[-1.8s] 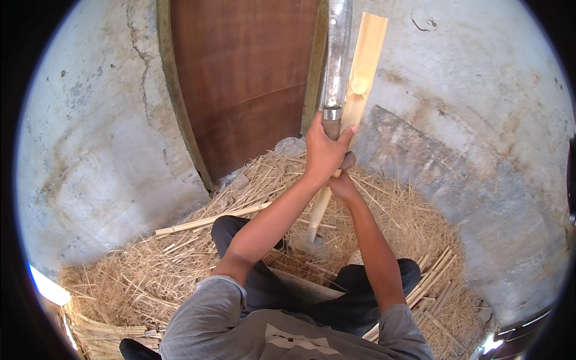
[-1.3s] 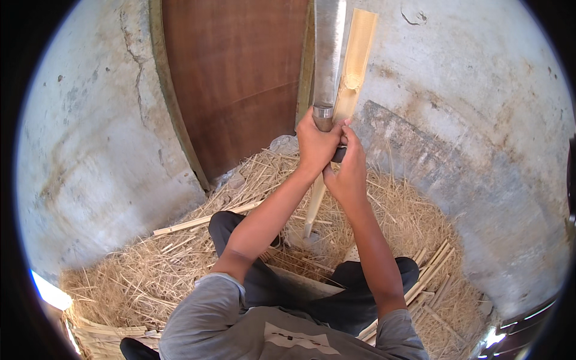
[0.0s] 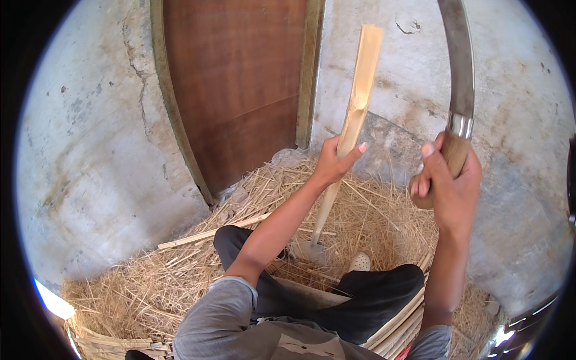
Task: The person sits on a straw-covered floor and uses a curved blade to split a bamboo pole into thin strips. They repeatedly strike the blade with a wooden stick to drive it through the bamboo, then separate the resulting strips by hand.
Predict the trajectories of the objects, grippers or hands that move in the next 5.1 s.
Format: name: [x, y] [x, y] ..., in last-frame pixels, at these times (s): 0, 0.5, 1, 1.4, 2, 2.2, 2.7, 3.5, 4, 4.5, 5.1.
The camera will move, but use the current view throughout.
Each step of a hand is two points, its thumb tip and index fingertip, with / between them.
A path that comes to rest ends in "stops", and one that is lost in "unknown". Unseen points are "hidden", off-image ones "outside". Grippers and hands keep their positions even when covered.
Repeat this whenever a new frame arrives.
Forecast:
curved machete with wooden handle: [462, 76] [496, 105] [436, 115] [447, 115] [483, 128] [471, 103] [482, 116] [473, 127] [470, 116] [491, 114] [475, 133]
long pale bamboo slat: [348, 137] [355, 142] [365, 146] [368, 138] [404, 147] [373, 136] [379, 149] [368, 151] [357, 145] [359, 143] [383, 161]
left hand: [362, 145]/[354, 155] [367, 147]/[358, 162] [359, 108]/[343, 77] unknown
right hand: [425, 144]/[432, 144] [445, 175]/[453, 170] [430, 190]/[437, 186] [450, 193]/[456, 188] [482, 199]/[487, 189] [487, 191]/[489, 177] [490, 197]/[494, 183] [483, 215]/[486, 199] [481, 205]/[483, 190] [487, 194]/[487, 179] [468, 199]/[471, 190]

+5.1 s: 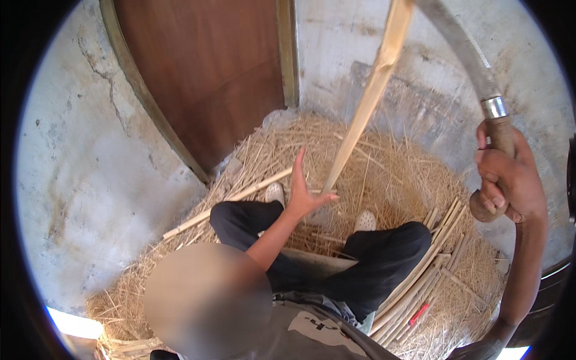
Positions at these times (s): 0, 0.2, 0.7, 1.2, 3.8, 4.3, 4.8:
curved machete with wooden handle: [479, 70] [449, 53] outside outside [241, 12] [254, 12] [266, 12]
long pale bamboo slat: [364, 110] [349, 93] [320, 157] [322, 88] [296, 85] [307, 82] [319, 81]
thick round wooden stick: hidden hidden hidden hidden [442, 80] [499, 86] [513, 88]
left hand: [336, 194]/[301, 150] [349, 172]/[308, 126] [400, 96]/[332, 15] [236, 14]/[236, 8] [209, 29]/[211, 14] unknown
right hand: [479, 154]/[480, 142] [453, 125]/[456, 121] [344, 19]/[322, 41] [427, 233]/[436, 230] [480, 94]/[483, 72] [499, 50]/[506, 42] unknown

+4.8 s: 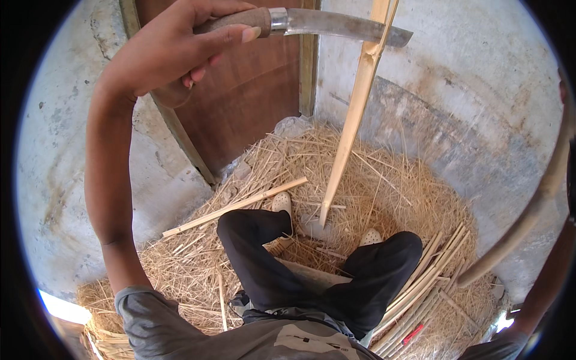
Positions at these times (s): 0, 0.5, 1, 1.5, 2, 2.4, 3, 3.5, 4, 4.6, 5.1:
curved machete with wooden handle: [306, 22] [275, 51] [299, 128] [314, 164] [311, 187] [311, 195] [305, 201] [302, 208] [301, 217] [298, 216] [300, 233]
long pale bamboo slat: [356, 110] [321, 109] [346, 109] [360, 110] [366, 116] [361, 120] [337, 135] [330, 133] [331, 131] [311, 134] [334, 143]
thick round wooden stick: [525, 126] [537, 130] [479, 144] [415, 188] [382, 204] [416, 180] [399, 184] [401, 168] [389, 190] [377, 192] [406, 165]
left hand: [245, 37]/[243, 20] [234, 71]/[236, 53] [269, 151]/[273, 129] [294, 187]/[295, 167] [294, 211]/[294, 191] [297, 218]/[296, 200] [294, 227]/[290, 212] [294, 231]/[290, 216] [293, 241]/[289, 226] [292, 241]/[286, 227] [296, 254]/[291, 238]

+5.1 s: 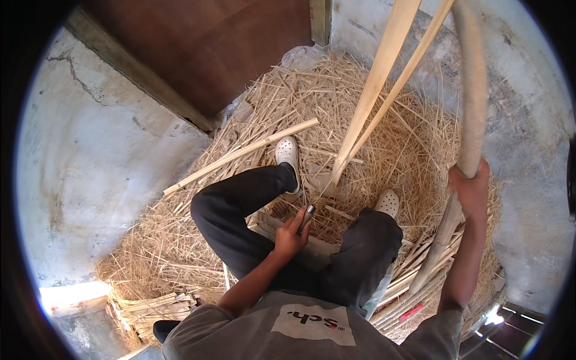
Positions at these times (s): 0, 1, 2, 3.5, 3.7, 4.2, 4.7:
curved machete with wooden handle: [317, 200] [321, 187] [321, 199] [324, 200] [326, 201] [338, 199] [328, 193]
long pale bamboo slat: [376, 88] [355, 77] [379, 92] [396, 83] [405, 88] [377, 82] [355, 80]
thick round wooden stick: [470, 153] [383, 184] [396, 177] [382, 192] [418, 218] [413, 272] hidden
left hand: [309, 224]/[305, 206] [311, 214]/[307, 198] [313, 224]/[309, 206] [316, 221]/[314, 206] [317, 222]/[315, 208] [330, 223]/[325, 209] [329, 220]/[320, 205]
right hand: [448, 169]/[449, 162] [378, 200]/[385, 194] [383, 190]/[393, 180] [383, 210]/[390, 203] [407, 241]/[417, 233] [377, 301]/[386, 303] [423, 272]/[431, 269]

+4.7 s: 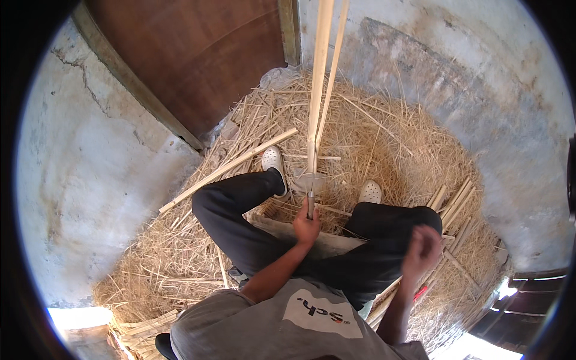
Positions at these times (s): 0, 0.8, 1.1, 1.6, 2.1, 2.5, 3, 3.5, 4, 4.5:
curved machete with wooden handle: [311, 185] [331, 191] [330, 197] [332, 203] [332, 200] [322, 197] [330, 201] [341, 192] [473, 237] [484, 301]
long pale bamboo slat: [320, 85] [291, 73] [274, 74] [282, 96] [289, 96] [276, 101] [283, 82] [231, 0] outside [469, 175]
left hand: [316, 209]/[306, 197] [309, 194]/[302, 193] [276, 50]/[273, 49] [301, 84]/[299, 84] [309, 84]/[310, 85] [298, 88]/[299, 91] [299, 69]/[299, 72] outside unknown
right hand: [411, 232]/[417, 227] [327, 211]/[330, 214] [327, 216]/[332, 217] [335, 219]/[339, 219] [332, 221]/[335, 226] [323, 213]/[328, 217] [327, 223]/[332, 225] [339, 211]/[342, 217] [433, 254]/[432, 261] [448, 301]/[447, 302]

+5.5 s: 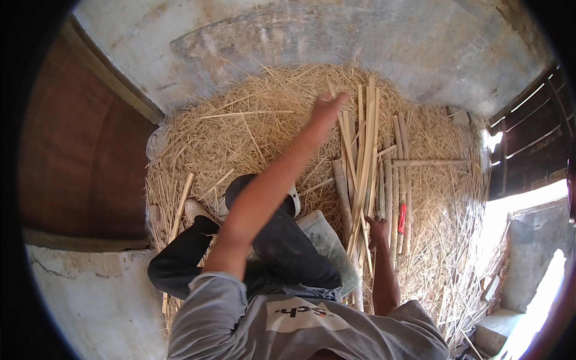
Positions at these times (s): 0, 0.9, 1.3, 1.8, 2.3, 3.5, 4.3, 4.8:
curved machete with wooden handle: [377, 193] [370, 230] hidden hidden hidden [45, 137] [46, 133] [34, 147]
long pale bamboo slat: [175, 227] [175, 227] [170, 243] [180, 239] [148, 200] [107, 151] [120, 137] [123, 134]
left hand: [350, 94]/[334, 101] [132, 248]/[136, 245] [178, 228]/[173, 226] [190, 224]/[181, 220] [155, 197]/[149, 194] [104, 154]/[101, 159] [127, 150]/[122, 153] [130, 148]/[126, 151]
right hand: [368, 219]/[375, 223] [366, 248]/[371, 250] [363, 226]/[371, 223] [364, 227]/[370, 226] [364, 223]/[368, 222] [185, 318]/[173, 279] [132, 258]/[120, 213] [106, 268]/[107, 219]

